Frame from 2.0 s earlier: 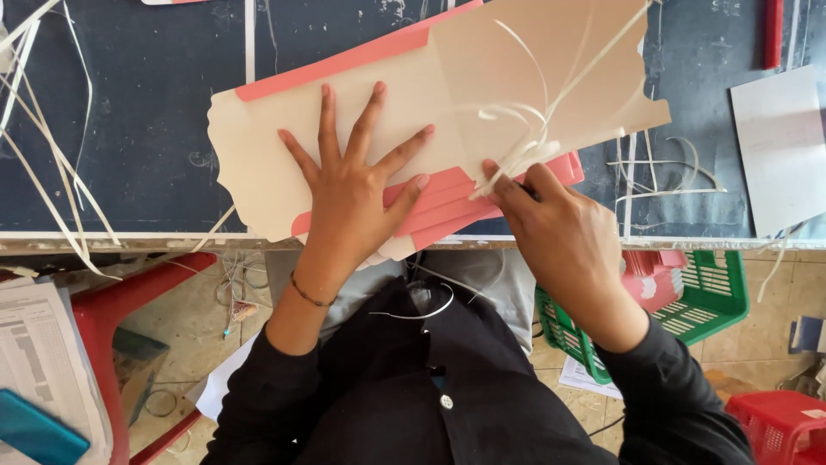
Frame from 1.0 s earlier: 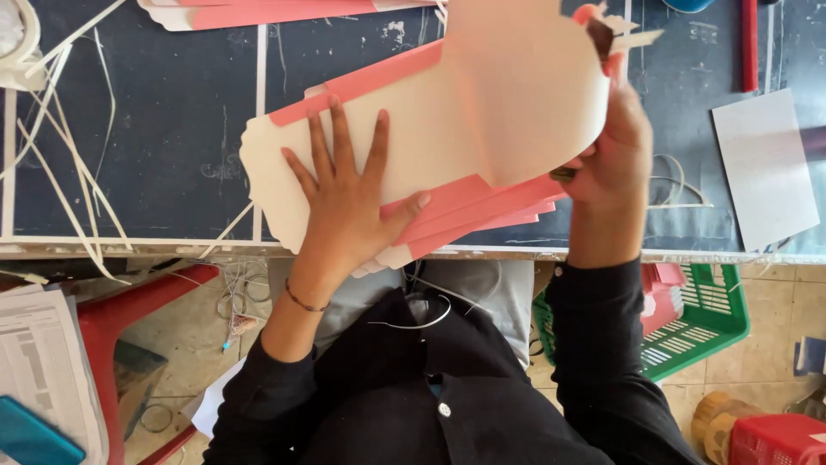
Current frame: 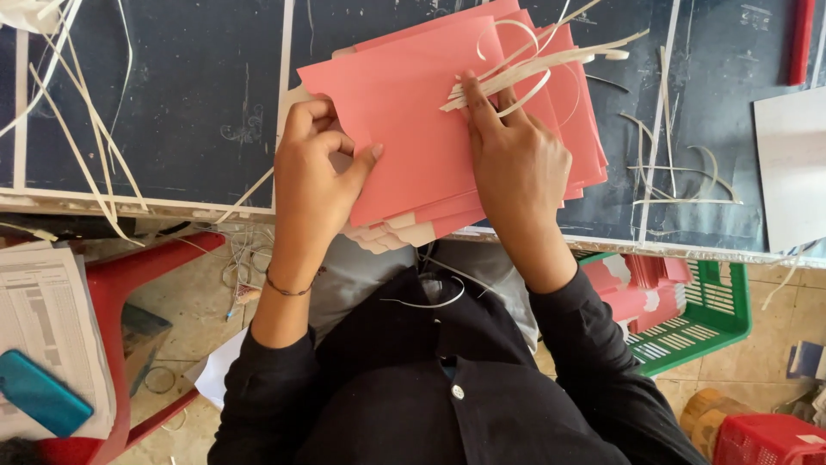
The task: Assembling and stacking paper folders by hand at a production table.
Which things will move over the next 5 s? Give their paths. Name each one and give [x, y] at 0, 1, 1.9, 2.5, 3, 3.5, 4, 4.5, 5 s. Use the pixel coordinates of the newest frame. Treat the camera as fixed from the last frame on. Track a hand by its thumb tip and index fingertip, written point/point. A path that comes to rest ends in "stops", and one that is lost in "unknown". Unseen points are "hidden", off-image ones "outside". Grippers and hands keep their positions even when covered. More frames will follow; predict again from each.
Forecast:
pink and cream paper folder: hidden outside [466, 104] [462, 109] [468, 112] [480, 105] [518, 101] [428, 124] [425, 127]
bunch of white tape backing strips: [529, 67] [534, 68] outside [539, 46] [572, 143] [634, 101] [713, 47] [546, 58] [528, 65]
left hand: [378, 148]/[358, 164] outside [449, 180]/[442, 115] [444, 183]/[440, 121] [450, 181]/[442, 124] [414, 194]/[403, 101] [466, 185]/[437, 92] [375, 122]/[372, 163] [393, 146]/[374, 163]
right hand: [478, 109]/[470, 77] [488, 128]/[470, 86] [676, 39]/[660, 28] [525, 91]/[509, 70] [538, 203]/[519, 177] unknown

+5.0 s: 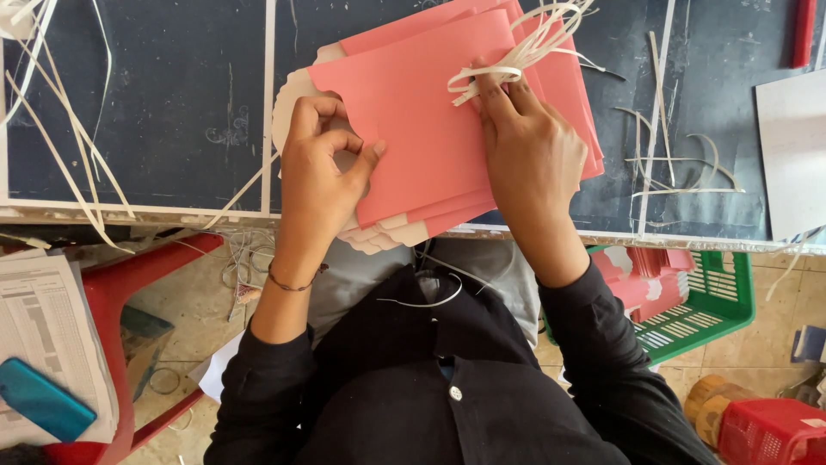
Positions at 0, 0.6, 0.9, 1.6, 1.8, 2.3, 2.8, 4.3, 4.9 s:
pink and cream paper folder: hidden hidden hidden [463, 88] [454, 90] [456, 96] [452, 101] [473, 97] [475, 100]
bunch of white tape backing strips: [519, 54] [503, 58] [507, 56] outside [566, 14] [556, 11] [555, 135] [717, 158] [715, 68]
small knife with brown handle: hidden hidden hidden hidden hidden hidden hidden [751, 148] [711, 82]
left hand: [382, 143]/[364, 161] [354, 64]/outside unknown
right hand: [489, 91]/[482, 68] [486, 102]/[481, 78] [488, 107]/[481, 80] outside [519, 74]/[510, 49] [519, 70]/[501, 50] [541, 208]/[515, 182] [757, 157]/[723, 172] [731, 87]/[707, 60]

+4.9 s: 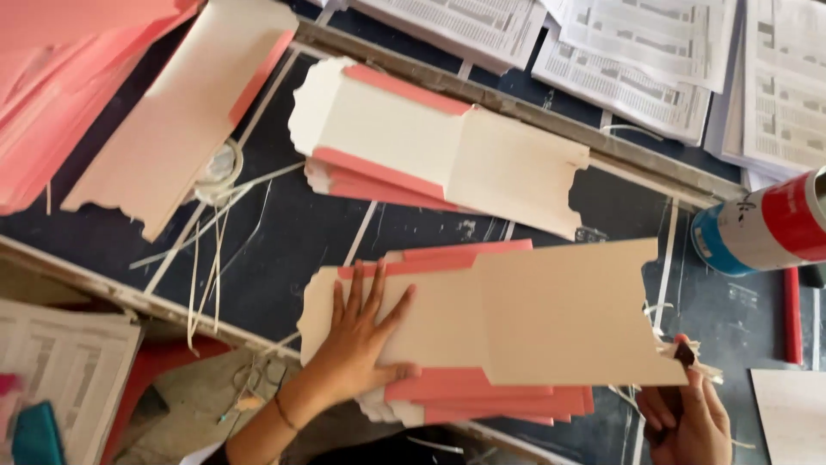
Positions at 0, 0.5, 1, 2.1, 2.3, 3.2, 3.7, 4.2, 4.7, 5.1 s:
pink and cream paper folder: [488, 316] [503, 321] [460, 317] [443, 321] [444, 319] [440, 325] hidden hidden hidden hidden
pink and cream paper folder: [452, 149] [452, 149] [452, 149] hidden hidden [447, 154] [487, 303] [482, 320] stops
bunch of white tape backing strips: [684, 351] [632, 329] [572, 304] [544, 310] [544, 308] [543, 303] [551, 289] [559, 274] [568, 258] [535, 376]
left hand: [422, 373]/[414, 285] [443, 374]/[432, 286] [437, 341]/[456, 298] [417, 345]/[401, 351] [418, 345]/[401, 351] [406, 178]/[403, 158] [421, 355]/[434, 346] [451, 365]/[457, 331] [454, 367]/[461, 336] [457, 367]/[464, 334]
right hand: [695, 373]/[679, 342] [674, 392]/[657, 386] [521, 325]/[519, 304] [506, 318]/[506, 301] [504, 318]/[508, 301] [502, 328]/[506, 316] [516, 332]/[520, 325] unknown

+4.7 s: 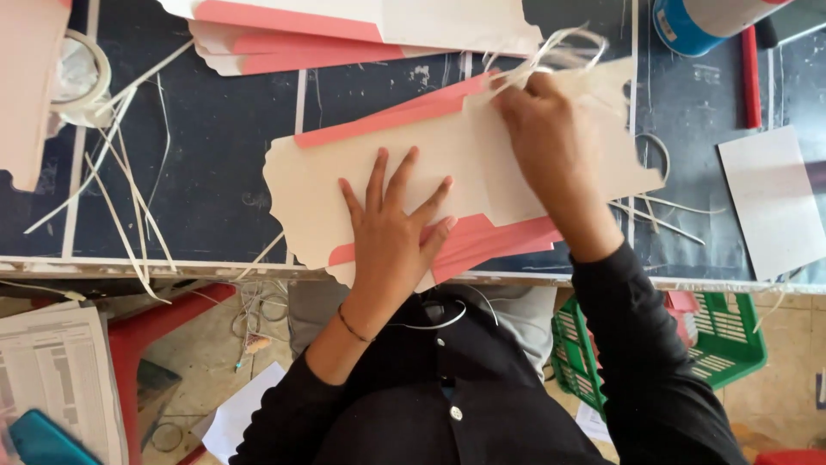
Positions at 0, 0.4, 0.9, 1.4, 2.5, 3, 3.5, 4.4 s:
pink and cream paper folder: [467, 161] [469, 158] [475, 162] [480, 159] [416, 183] [414, 186] [408, 193] hidden
pink and cream paper folder: [374, 18] [374, 18] [374, 18] [374, 18] hidden hidden [384, 28] [479, 179]
bunch of white tape backing strips: [549, 58] [537, 201] [552, 192] [692, 148] [515, 132] [508, 134] [516, 133] hidden
left hand: [454, 218]/[453, 185] [458, 217]/[455, 182] [437, 221]/[457, 184] [432, 234]/[410, 149] [386, 203]/[368, 218] [386, 210]/[362, 216] [329, 31]/[320, 24] [443, 221]/[450, 188]
right hand: [498, 104]/[494, 98] [535, 238]/[529, 231] [556, 234]/[531, 202] [712, 152]/[697, 123] [480, 170]/[472, 141] [478, 175]/[472, 148] [489, 183]/[476, 147] unknown

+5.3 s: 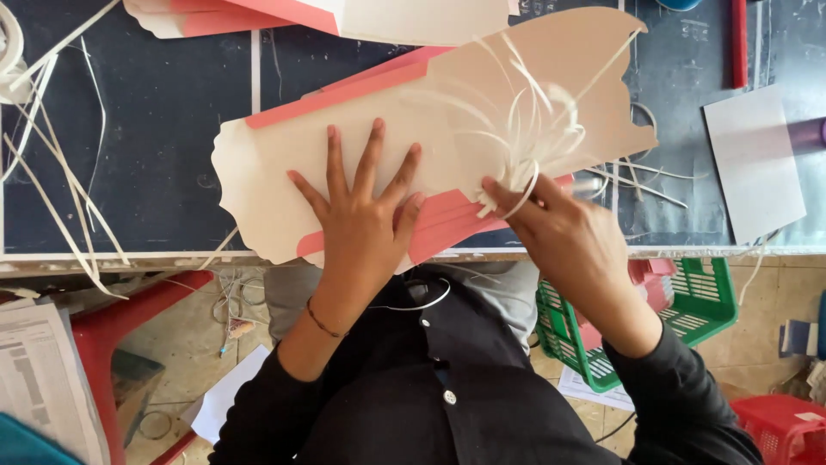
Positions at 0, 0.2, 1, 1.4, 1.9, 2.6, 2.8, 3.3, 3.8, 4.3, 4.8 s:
pink and cream paper folder: [439, 136] [443, 137] [456, 131] [491, 123] [391, 152] [390, 154] [393, 154] [390, 168] [390, 168] [390, 168] hidden
pink and cream paper folder: [355, 15] [355, 15] [355, 15] [355, 15] [355, 15] [355, 15] [355, 15] [355, 15] [355, 15] outside [468, 131]
bunch of white tape backing strips: [529, 149] [535, 164] outside [707, 112] [504, 85] [489, 91] [489, 88] [498, 87] [497, 90] [498, 90] outside
single white backing strip: hidden hidden hidden hidden [324, 209] [324, 205] [333, 203] [325, 189] [281, 185] [231, 180] [231, 180]
left hand: [422, 193]/[422, 148] [424, 194]/[425, 150] [396, 213]/[396, 134] [434, 204]/[401, 116] [347, 161]/[343, 124] [356, 169]/[342, 184] [359, 171]/[342, 183] [269, 116]/[276, 118] [185, 44]/outside [329, 55]/[329, 63] [440, 211]/[427, 170]
right hand: [505, 212]/[489, 184] [509, 232]/[490, 193] [804, 108]/[802, 95] [662, 106]/[662, 119] [465, 126]/[454, 94] [458, 127]/[448, 99] [453, 132]/[444, 108] [454, 141]/[446, 112] [466, 144]/[450, 108] [470, 150]/[449, 105] [771, 39]/[733, 59]

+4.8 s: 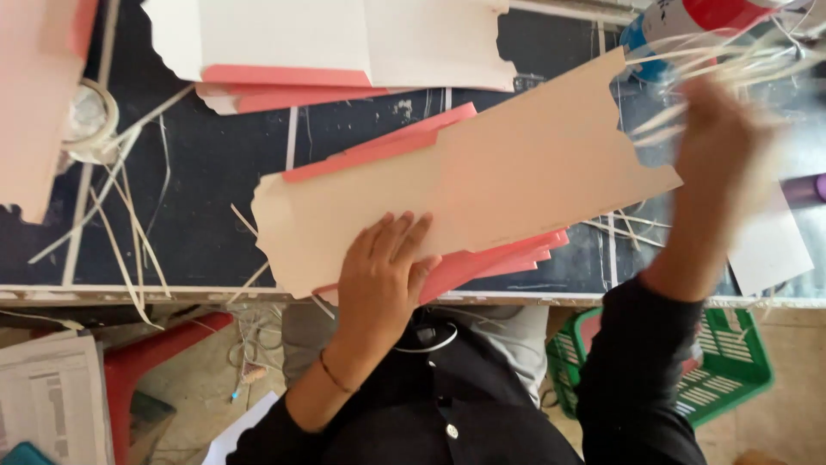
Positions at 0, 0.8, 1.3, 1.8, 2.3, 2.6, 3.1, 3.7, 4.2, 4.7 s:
pink and cream paper folder: [449, 187] [439, 190] [447, 190] [461, 190] [482, 195] [496, 194] [473, 190] [403, 193] [390, 197] [392, 198]
bunch of white tape backing strips: [723, 62] [519, 135] [537, 219] [781, 302] [567, 340] hidden hidden hidden hidden hidden
small knife with brown handle: hidden hidden hidden hidden hidden hidden [674, 238] [480, 178] [459, 187] [457, 185]
left hand: [437, 255]/[426, 219] [436, 251]/[428, 215] [440, 249]/[429, 215] [436, 249]/[428, 215] [441, 251]/[430, 217] [443, 247]/[430, 216] [385, 259]/[387, 190] [413, 246]/[372, 170] [368, 220]/[355, 238] [366, 215]/[355, 236]
right hand: [722, 111]/[694, 127] [497, 190]/[483, 174] [513, 278]/[489, 243] [777, 301]/[768, 337] [579, 315]/[582, 321] [565, 314]/[571, 312] [656, 218]/[634, 208] [472, 175]/[475, 143] [477, 193]/[470, 148] [481, 195]/[472, 149]

